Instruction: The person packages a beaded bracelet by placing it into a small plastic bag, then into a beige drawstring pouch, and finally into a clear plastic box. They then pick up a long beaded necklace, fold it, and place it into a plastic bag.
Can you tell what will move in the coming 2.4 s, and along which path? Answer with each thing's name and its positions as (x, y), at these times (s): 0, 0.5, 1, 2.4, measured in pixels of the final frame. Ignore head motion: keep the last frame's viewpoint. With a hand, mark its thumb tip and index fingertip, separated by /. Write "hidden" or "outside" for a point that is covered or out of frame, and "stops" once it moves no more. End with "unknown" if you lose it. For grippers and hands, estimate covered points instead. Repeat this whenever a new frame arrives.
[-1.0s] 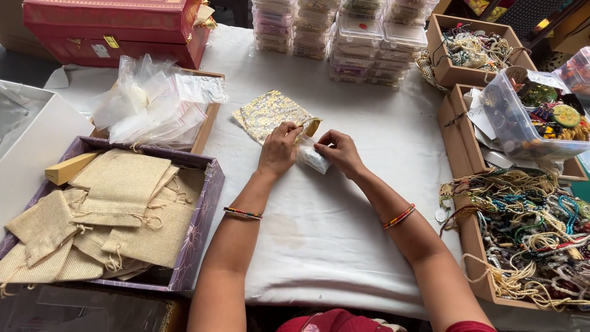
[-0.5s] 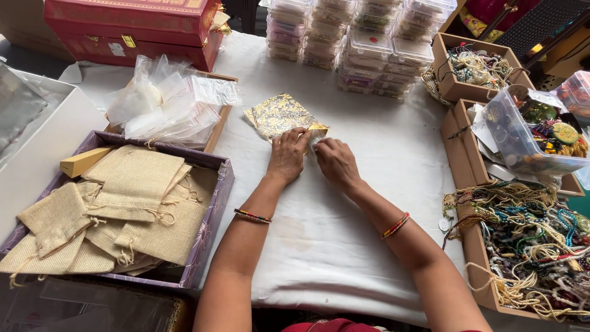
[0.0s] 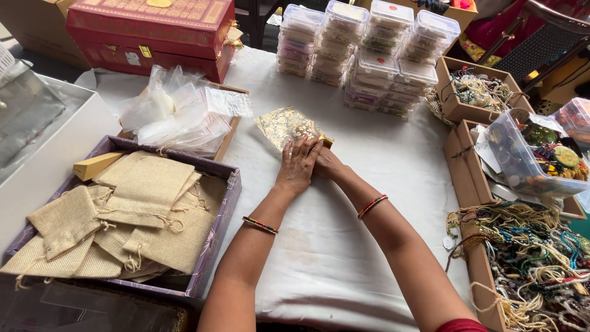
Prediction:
gold patterned drawstring pouch: (290, 128) (290, 124) (290, 127) (345, 171)
left hand: (304, 168)/(320, 140) (305, 163)/(321, 135) (302, 157)/(290, 134) (316, 167)/(313, 165)
right hand: (301, 160)/(298, 147) (296, 146)/(293, 133) (298, 171)/(300, 144) (368, 169)/(374, 164)

